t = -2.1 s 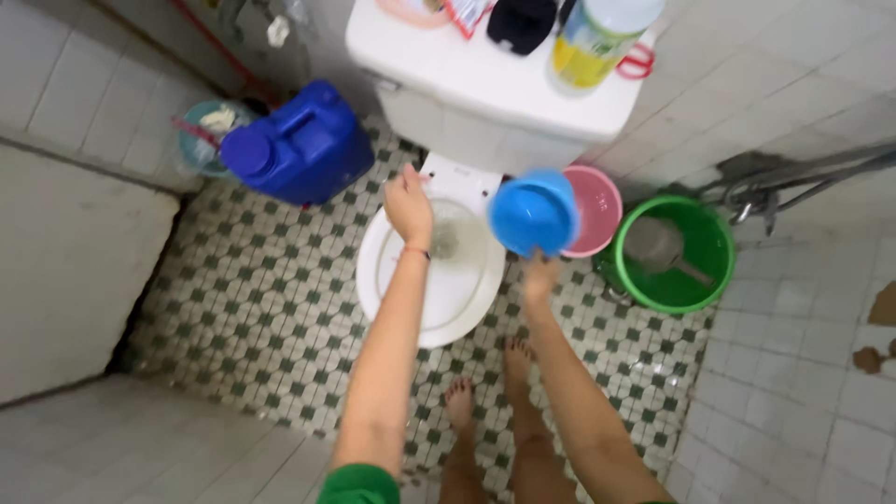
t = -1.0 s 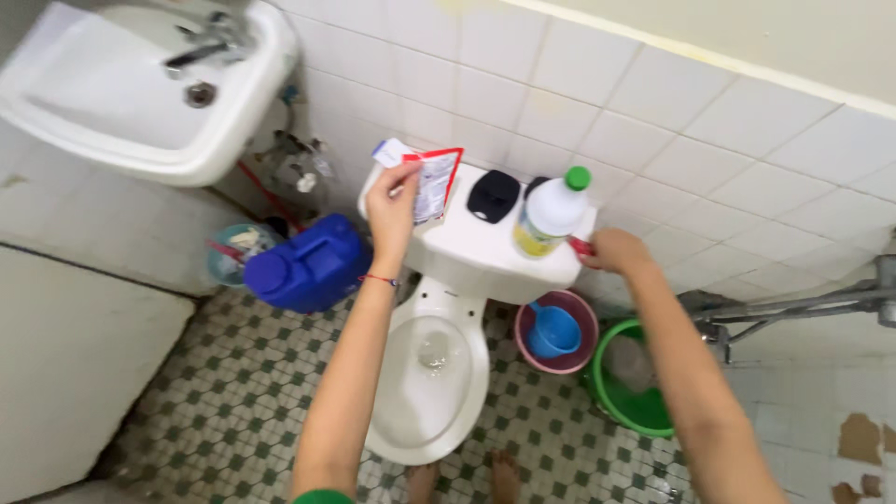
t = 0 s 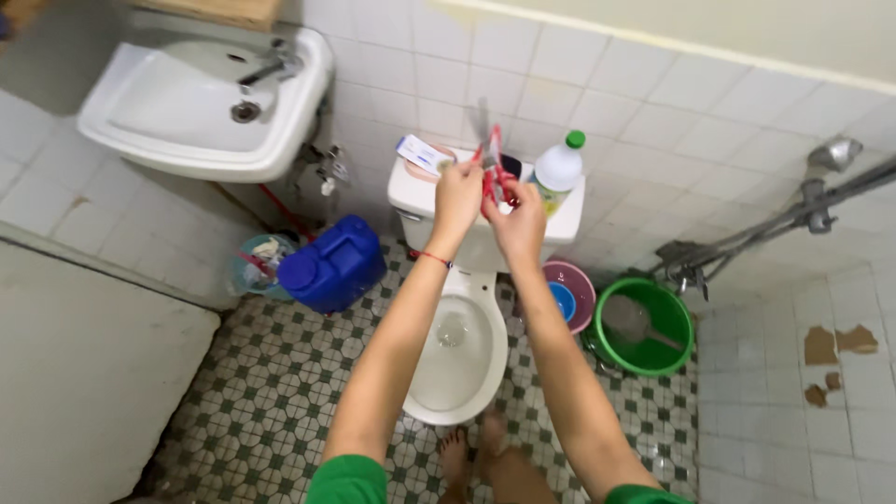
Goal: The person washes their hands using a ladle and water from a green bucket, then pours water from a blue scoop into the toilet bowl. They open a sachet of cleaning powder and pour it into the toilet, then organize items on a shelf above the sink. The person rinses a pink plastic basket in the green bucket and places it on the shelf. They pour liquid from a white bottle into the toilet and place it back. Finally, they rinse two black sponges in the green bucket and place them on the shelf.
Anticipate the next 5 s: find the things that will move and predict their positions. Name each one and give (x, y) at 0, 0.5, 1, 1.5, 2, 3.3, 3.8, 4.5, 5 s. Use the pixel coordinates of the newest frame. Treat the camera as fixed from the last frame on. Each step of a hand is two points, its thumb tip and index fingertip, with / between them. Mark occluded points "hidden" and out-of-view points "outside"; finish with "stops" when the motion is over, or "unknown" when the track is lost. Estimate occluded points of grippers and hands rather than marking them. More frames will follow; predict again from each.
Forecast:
red and white Surf powder sachet: (493, 157) (427, 161) (338, 153) (330, 143) (346, 140) (445, 185) (433, 188) (393, 225) (330, 252)
red-handled scissors: (489, 165) (459, 130) (380, 187) (339, 168) (345, 163) (462, 174) (468, 168) (446, 182) (446, 182)
left hand: (475, 168)/(480, 164) (408, 202)/(428, 199) (326, 164)/(317, 164) (311, 149)/(303, 146) (325, 147)/(318, 142) (441, 185)/(433, 183) (427, 181)/(424, 182) (375, 206)/(393, 214) (294, 240)/(328, 242)
right hand: (486, 199)/(504, 186) (441, 164)/(438, 161) (393, 218)/(412, 210) (357, 203)/(385, 206) (363, 195)/(388, 204) (459, 194)/(469, 209) (466, 194)/(477, 205) (490, 179)/(489, 175) (498, 172)/(497, 172)

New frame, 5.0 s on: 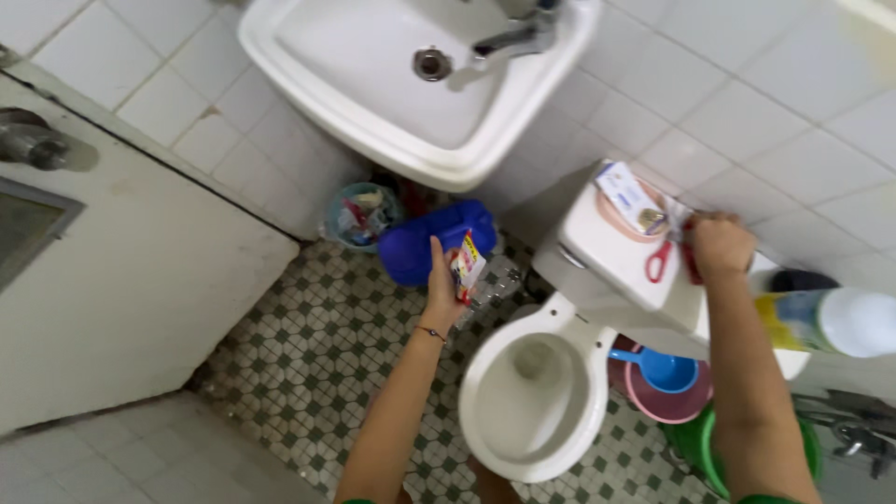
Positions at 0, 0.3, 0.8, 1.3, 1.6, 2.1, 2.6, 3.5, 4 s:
red and white Surf powder sachet: (466, 266) (423, 272) (513, 265) (386, 293) (317, 292) (323, 245) (330, 242) (475, 334) (600, 475)
red and yellow sachet strip: (687, 227) (674, 227) (647, 227) (439, 269) (395, 249) (366, 205) (364, 211) hidden hidden
left hand: (431, 239)/(468, 253) (391, 240)/(427, 256) (492, 226)/(522, 252) (366, 272)/(396, 276) (293, 274)/(321, 275) (297, 232)/(322, 234) (308, 232)/(329, 231) (433, 311)/(448, 308) (488, 383)/(500, 389)
right hand: (700, 233)/(695, 228) (710, 223)/(709, 220) (660, 237)/(659, 237) (448, 271)/(457, 276) (403, 247)/(412, 247) (376, 225)/(375, 204) (364, 228)/(382, 205) (489, 341)/(474, 328) (593, 493)/(613, 484)

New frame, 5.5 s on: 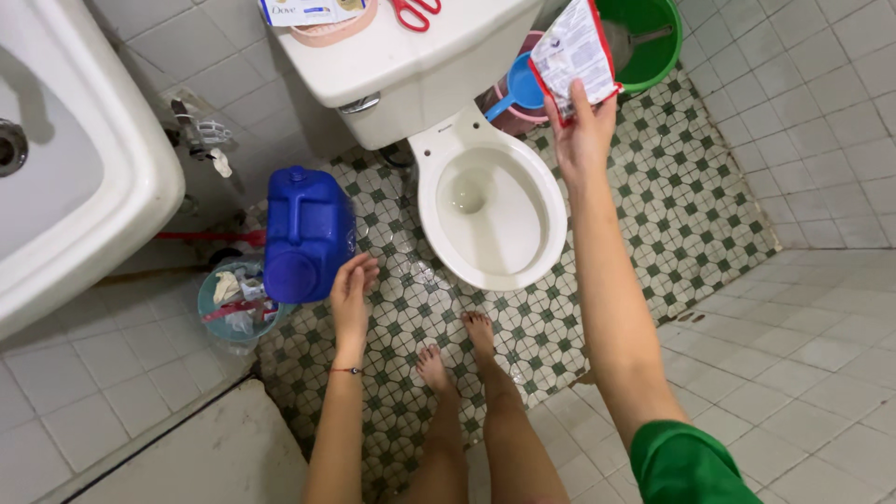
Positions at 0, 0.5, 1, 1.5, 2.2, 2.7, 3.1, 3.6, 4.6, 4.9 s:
red and white Surf powder sachet: (575, 59) (644, 123) (665, 121) (717, 175) (717, 260) (633, 119) (603, 67) (637, 196) (386, 226) (356, 190)
left hand: (357, 265)/(368, 255) (383, 260)/(393, 249) (409, 260)/(419, 251) (403, 276)/(414, 264) (421, 274)/(431, 264) (407, 274)/(419, 264) (379, 280)/(390, 269) (413, 274)/(423, 264) (361, 265)/(361, 257) (324, 202)/(324, 194)
right hand: (581, 83)/(593, 69) (642, 152)/(657, 133) (663, 147)/(688, 127) (704, 199)/(725, 181) (699, 280)/(716, 261) (639, 146)/(658, 127) (603, 66)/(624, 47) (636, 217)/(652, 200) (420, 230)/(385, 216) (399, 200)/(402, 169)

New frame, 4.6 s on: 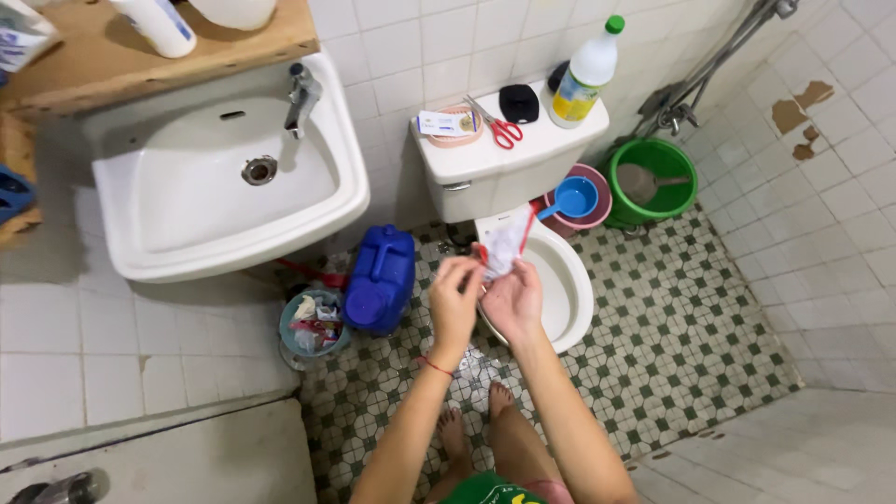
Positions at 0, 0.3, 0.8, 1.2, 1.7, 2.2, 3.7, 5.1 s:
red and white Surf powder sachet: (505, 244) (493, 217) (530, 107) (501, 75) (504, 48) stops
white Dove sachet: (448, 123) (448, 123) (448, 123) (448, 123) (448, 119) (438, 88) outside outside
blue toiletry basket: (11, 193) (11, 193) (11, 193) (11, 193) (11, 193) (11, 193) (11, 193) (26, 97)
left hand: (481, 270)/(481, 265) (462, 227)/(461, 223) (446, 146)/(443, 148) (433, 134)/(418, 136) (429, 118)/(427, 118) (416, 101)/(414, 91) outside outside
right hand: (515, 259)/(490, 248) (500, 239)/(501, 221) (546, 121)/(547, 118) (518, 87)/(520, 85) (462, 115)/(468, 86) (443, 86)/(446, 83) outside outside

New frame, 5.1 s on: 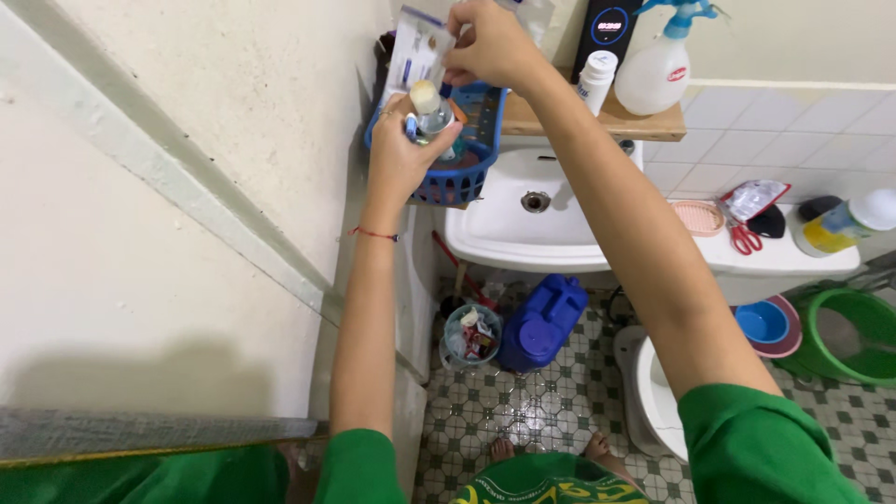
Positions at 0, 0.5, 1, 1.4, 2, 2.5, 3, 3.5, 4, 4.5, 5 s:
white Dove sachet: (417, 53) (375, 111) stops
blue toiletry basket: (455, 147) (453, 143) (438, 135) (426, 106) (450, 114) (450, 114) (450, 114) (467, 79) (469, 57) (471, 57) (490, 55)
white Gard refill pouch: (532, 17) (532, 17) (532, 17) (532, 17) outside outside outside outside outside outside outside
dark pouches with white caps: (385, 53) (385, 53) (385, 53) (385, 53) outside (443, 28) outside outside outside stops
left hand: (456, 127)/(436, 107) (464, 135)/(400, 109) (446, 129)/(383, 110) (455, 127)/(367, 82) (409, 4)/outside (413, 0)/(409, 6) (457, 70)/(440, 41) (522, 97)/(460, 50) (529, 99)/(459, 42) (527, 95)/(464, 50) (520, 102)/(460, 56)
right hand: (448, 60)/(456, 46) (430, 68)/(430, 61) (481, 94)/(494, 79) (515, 62)/(549, 40) outside outside (438, 24)/(441, 4) (459, 3)/outside outside (488, 7)/outside (499, 38)/outside

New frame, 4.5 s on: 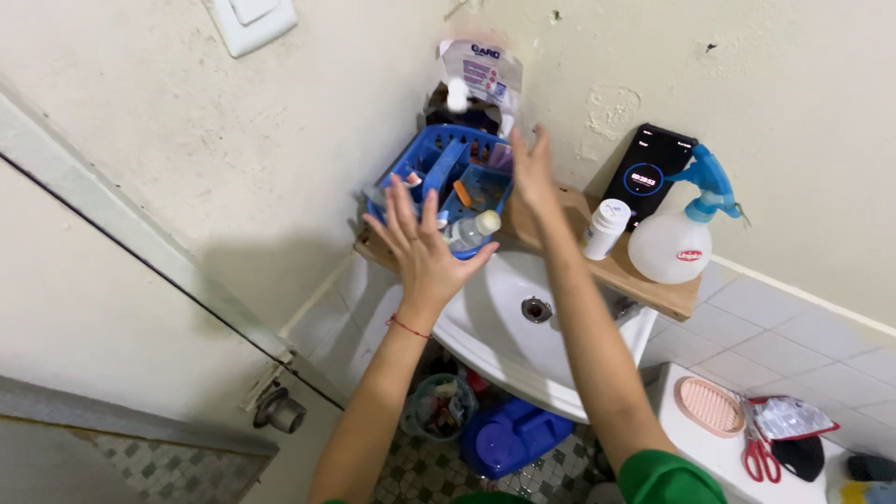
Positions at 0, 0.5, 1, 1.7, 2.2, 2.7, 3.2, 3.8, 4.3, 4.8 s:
blue toiletry basket: (448, 189) (459, 199) (462, 191) (451, 197) (441, 193) (409, 215) (432, 198) stops
small white bottle: (606, 228) (606, 228) (610, 232) (468, 122) (441, 125) (425, 151) stops
spray bottle with blue trigger: (673, 239) (673, 239) (673, 239) (673, 239) (673, 239) (673, 239) (673, 239) (673, 239) (634, 245) (566, 187)
left hand: (496, 244)/(429, 189) (485, 249)/(423, 193) (494, 247)/(415, 179) (495, 256)/(413, 185) (485, 231)/(408, 175) (462, 246)/(456, 196) (480, 252)/(466, 192) (526, 282)/(537, 262) (578, 279)/(587, 248) (555, 263)/(540, 213)
right hand: (513, 131)/(541, 121) (510, 165)/(555, 137) (606, 221)/(615, 199) (471, 128)/(462, 85) (454, 118)/(451, 84) (639, 196)/(664, 186) (503, 198)/(514, 184) (554, 204)/(580, 186) (625, 229)/(673, 224) (564, 167)/(586, 163)

